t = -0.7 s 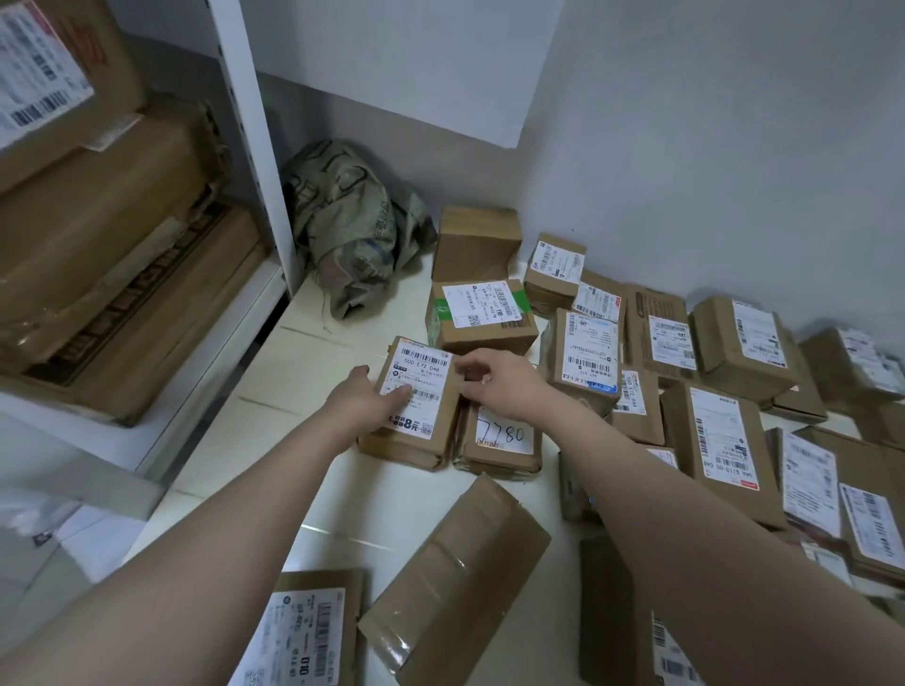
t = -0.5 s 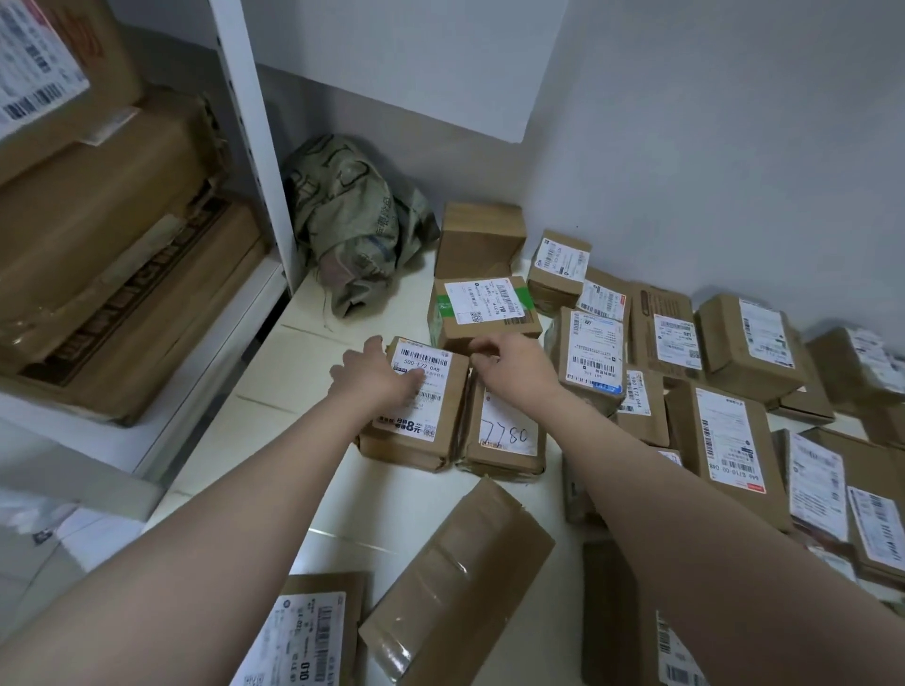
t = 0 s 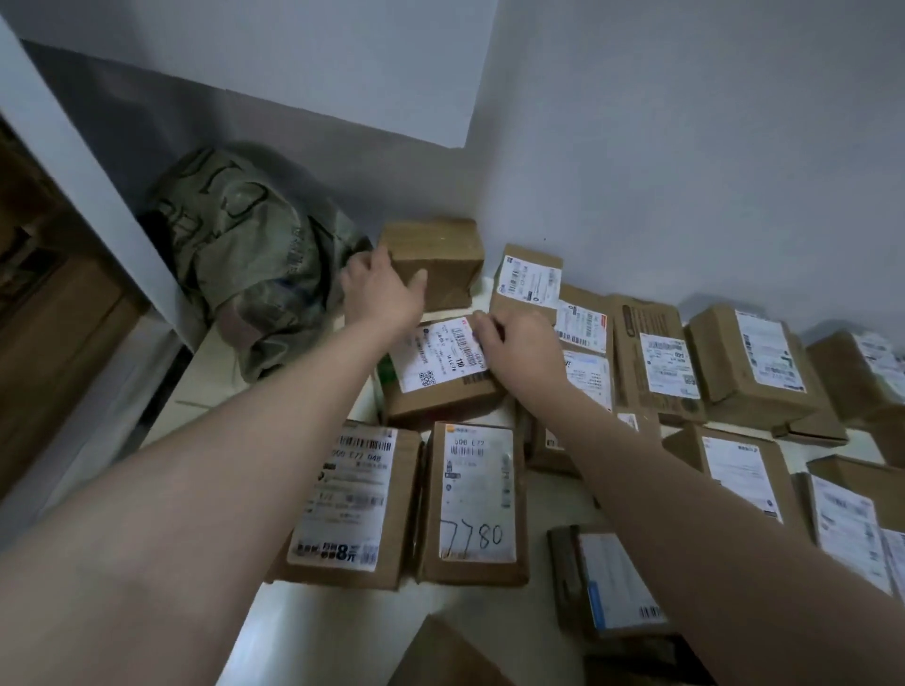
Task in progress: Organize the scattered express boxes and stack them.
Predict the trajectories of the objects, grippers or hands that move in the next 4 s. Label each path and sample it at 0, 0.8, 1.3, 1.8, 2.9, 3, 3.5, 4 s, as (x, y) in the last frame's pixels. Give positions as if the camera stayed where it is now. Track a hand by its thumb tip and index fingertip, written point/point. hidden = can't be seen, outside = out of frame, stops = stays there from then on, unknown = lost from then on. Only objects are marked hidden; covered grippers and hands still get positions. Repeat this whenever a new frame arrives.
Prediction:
small brown box with yellow-marked label: (431, 260) (448, 283) stops
long taped cardboard box: (445, 662) (445, 662) (445, 662) (432, 595) outside outside outside outside
left hand: (417, 267)/(379, 242) (398, 299)/(406, 284) (374, 422)/(353, 378) outside/(381, 651) outside outside outside outside
right hand: (480, 310)/(483, 338) (490, 299)/(496, 292) (497, 426)/(495, 400) (496, 665)/(510, 621) outside outside outside outside

